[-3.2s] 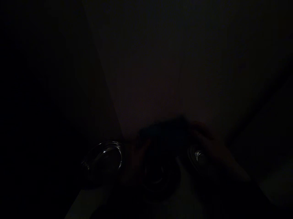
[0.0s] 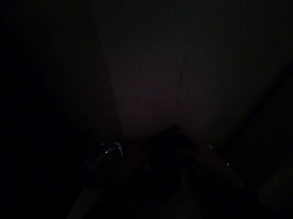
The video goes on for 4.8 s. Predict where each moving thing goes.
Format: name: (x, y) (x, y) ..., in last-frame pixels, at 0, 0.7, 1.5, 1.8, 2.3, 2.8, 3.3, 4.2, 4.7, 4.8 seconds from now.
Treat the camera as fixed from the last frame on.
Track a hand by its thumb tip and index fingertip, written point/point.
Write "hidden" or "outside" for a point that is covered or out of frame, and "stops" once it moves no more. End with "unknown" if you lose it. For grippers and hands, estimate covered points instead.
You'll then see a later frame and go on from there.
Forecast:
steel bowl: (161, 179) (161, 179) (157, 171) stops
dark blue cloth: (165, 144) (163, 154) (161, 149) (157, 165) (154, 165) (150, 180) (153, 164) (157, 165) (150, 174) (151, 180)
left hand: (155, 146)/(153, 138) (151, 140)/(150, 139) (139, 179)/(135, 167) (135, 175)/(134, 166) (137, 174)/(136, 164) (133, 166)/(137, 162) (135, 166)/(140, 160) stops
right hand: (175, 147)/(170, 130) (170, 148)/(165, 135) (169, 151)/(158, 138) (162, 166)/(151, 163) (153, 177)/(148, 164) (153, 191)/(139, 189) (153, 170)/(147, 165) (159, 170)/(154, 167) (154, 184)/(142, 184) (156, 191)/(141, 191)

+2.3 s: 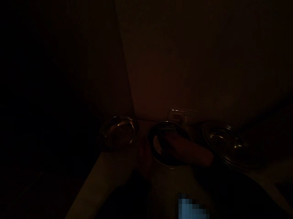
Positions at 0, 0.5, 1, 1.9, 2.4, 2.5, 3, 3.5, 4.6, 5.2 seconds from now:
dark blue cloth: (166, 139) (162, 150) (165, 138) (169, 139) (162, 146) (163, 150) (169, 140) (167, 137) (171, 142) (172, 143)
left hand: (149, 144)/(148, 136) (146, 138)/(149, 135) (148, 137)/(152, 134) (147, 138)/(152, 134) (148, 137)/(151, 134) (147, 137)/(151, 134) (147, 137)/(151, 133) stops
right hand: (165, 148)/(159, 137) (166, 159)/(152, 156) (165, 143)/(158, 138) (171, 143)/(165, 140) (166, 154)/(154, 153) (168, 159)/(154, 158) (172, 143)/(165, 140) (170, 142)/(166, 141) (176, 147)/(170, 146) (174, 149)/(166, 147)

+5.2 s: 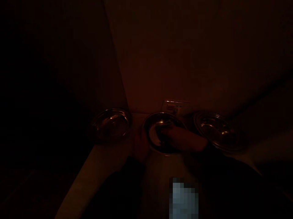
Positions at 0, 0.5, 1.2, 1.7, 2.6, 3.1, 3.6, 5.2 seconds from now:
dark blue cloth: (165, 133) (161, 129) (158, 132) (156, 130) (157, 130) (159, 129) (161, 121) (158, 138)
left hand: (143, 126)/(148, 124) (143, 126)/(147, 124) (143, 125)/(147, 125) (145, 124)/(148, 124) (144, 125)/(148, 124) (146, 124)/(149, 123) (140, 123)/(146, 117) (140, 122)/(145, 119)
right hand: (167, 139)/(160, 137) (163, 133)/(156, 129) (163, 138)/(154, 137) (158, 135)/(152, 132) (161, 136)/(152, 133) (162, 137)/(153, 132) (164, 131)/(156, 123) (163, 147)/(151, 145)

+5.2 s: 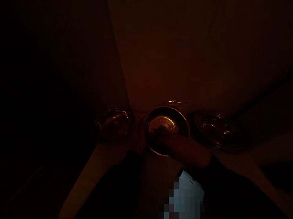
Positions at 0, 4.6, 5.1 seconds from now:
steel bowl: (167, 130) hidden (160, 127)
dark blue cloth: (159, 137) (157, 148) (152, 145)
right hand: (164, 146)/(152, 144) (157, 147)/(148, 146) (154, 157)/(143, 143)

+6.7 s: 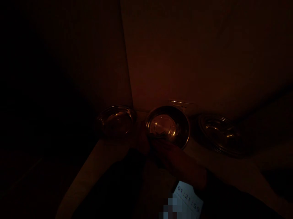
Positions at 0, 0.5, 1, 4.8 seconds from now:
dark blue cloth: (157, 146) (165, 145) (163, 145) (157, 152)
left hand: (143, 122)/(150, 121) (146, 120)/(155, 122) stops
right hand: (157, 153)/(148, 142) (168, 159)/(158, 149) (167, 160)/(157, 148) (161, 159)/(150, 147)

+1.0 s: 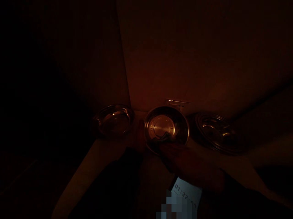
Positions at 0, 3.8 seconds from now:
dark blue cloth: (160, 144) (154, 151)
right hand: (164, 159)/(155, 148) (158, 159)/(147, 146)

